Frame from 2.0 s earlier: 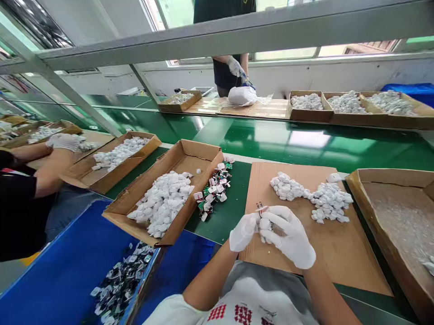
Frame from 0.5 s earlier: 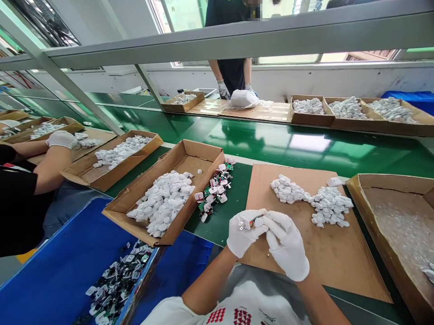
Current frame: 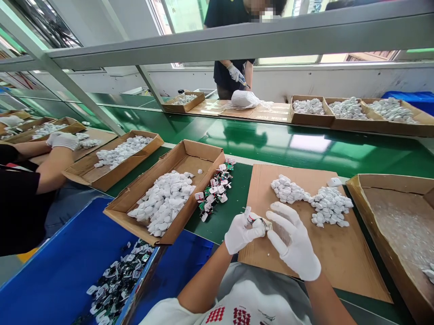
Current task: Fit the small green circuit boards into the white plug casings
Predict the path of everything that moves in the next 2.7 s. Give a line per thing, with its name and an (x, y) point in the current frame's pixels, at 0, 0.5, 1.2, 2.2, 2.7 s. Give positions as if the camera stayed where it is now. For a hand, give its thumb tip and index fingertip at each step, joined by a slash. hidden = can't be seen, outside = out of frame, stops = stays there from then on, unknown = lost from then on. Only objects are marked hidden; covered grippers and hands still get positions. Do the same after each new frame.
green circuit board with white plug piece: (258, 221) (262, 210) (268, 214) (264, 214) (270, 217)
left hand: (265, 229)/(262, 229) (264, 218)/(266, 215) (263, 216)/(273, 213) (258, 210)/(274, 224) (267, 215)/(274, 216)

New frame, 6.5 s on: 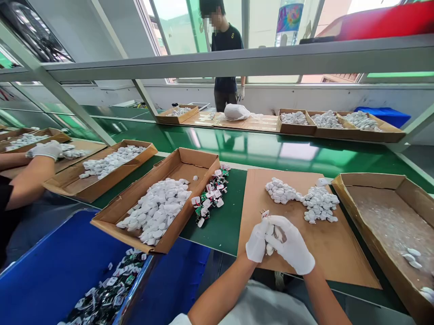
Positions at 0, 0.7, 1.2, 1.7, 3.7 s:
green circuit board with white plug piece: (267, 221) (247, 166) (245, 156) (243, 146) (243, 146)
clear plastic water bottle: (290, 21) (290, 21) (290, 21) (290, 21) (278, 218)
blue bottle cap: hidden outside outside outside (277, 214)
left hand: (264, 216)/(272, 237) (240, 168)/(261, 180) (241, 169)/(255, 177) (244, 171)/(255, 178) (277, 251)/(279, 212)
right hand: (267, 234)/(265, 221) (257, 167)/(255, 167) (270, 149)/(271, 146) (277, 140)/(278, 136) (275, 253)/(276, 226)

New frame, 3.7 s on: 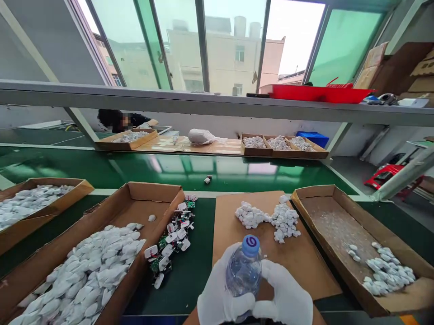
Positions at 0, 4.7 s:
clear plastic water bottle: (243, 274) (242, 315)
blue bottle cap: (251, 245) (278, 264)
left hand: (253, 299)/(251, 246) outside/(247, 265)
right hand: (253, 298)/(250, 262) (278, 264)/(271, 248)

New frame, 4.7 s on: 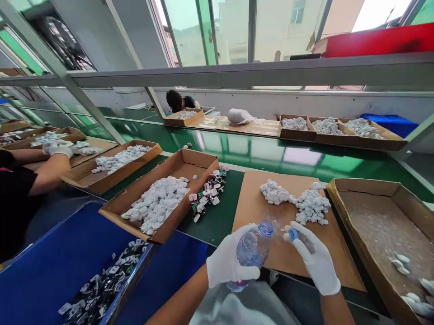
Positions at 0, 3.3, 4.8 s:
clear plastic water bottle: (250, 255) (270, 31) (270, 31)
blue bottle cap: (293, 235) outside hidden
left hand: (259, 275)/(262, 228) (206, 160)/(264, 155) (252, 273)/(269, 299)
right hand: (294, 238)/(290, 224) (278, 222)/(275, 210) (257, 266)/(259, 280)

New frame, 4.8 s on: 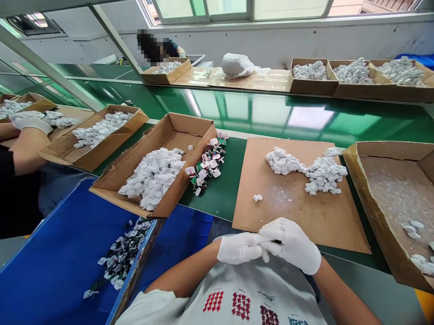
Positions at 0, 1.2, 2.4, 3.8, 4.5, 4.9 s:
small bunch of white plug casings: hidden hidden hidden (281, 180) (271, 183) (271, 183)
left hand: (260, 250)/(275, 265) (249, 215)/(256, 230) (259, 190)/(263, 180) (286, 179)/(281, 181) (239, 158)/(238, 152) (223, 154)/(224, 158)
right hand: (263, 238)/(266, 250) (264, 205)/(258, 195) unknown

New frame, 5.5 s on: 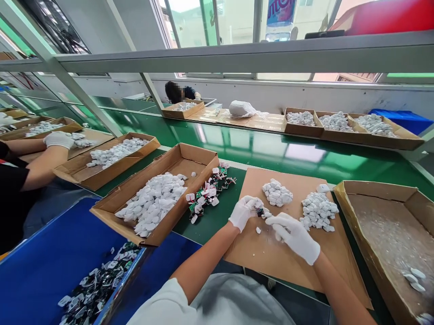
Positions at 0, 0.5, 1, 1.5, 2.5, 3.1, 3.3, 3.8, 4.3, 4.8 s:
green circuit board with white plug piece: (260, 212) (273, 216) (267, 222) (266, 221) (268, 223) (260, 232) (257, 237) (262, 240) (262, 236) (255, 239)
left hand: (259, 197)/(256, 204) (261, 214)/(262, 216) (267, 218)/(272, 218) (263, 218)/(270, 218) (271, 231)/(271, 225) (261, 237)/(264, 224) (259, 242)/(262, 230) (252, 242)/(260, 223) (260, 241)/(265, 226) (263, 262)/(267, 220)
right hand: (274, 223)/(267, 221) (279, 219)/(273, 214) (276, 223)/(269, 211) (279, 223)/(274, 211) (276, 230)/(272, 225) (268, 247)/(262, 234) (264, 249)/(263, 241) (260, 246)/(262, 235) (265, 244)/(263, 235) (267, 253)/(259, 239)

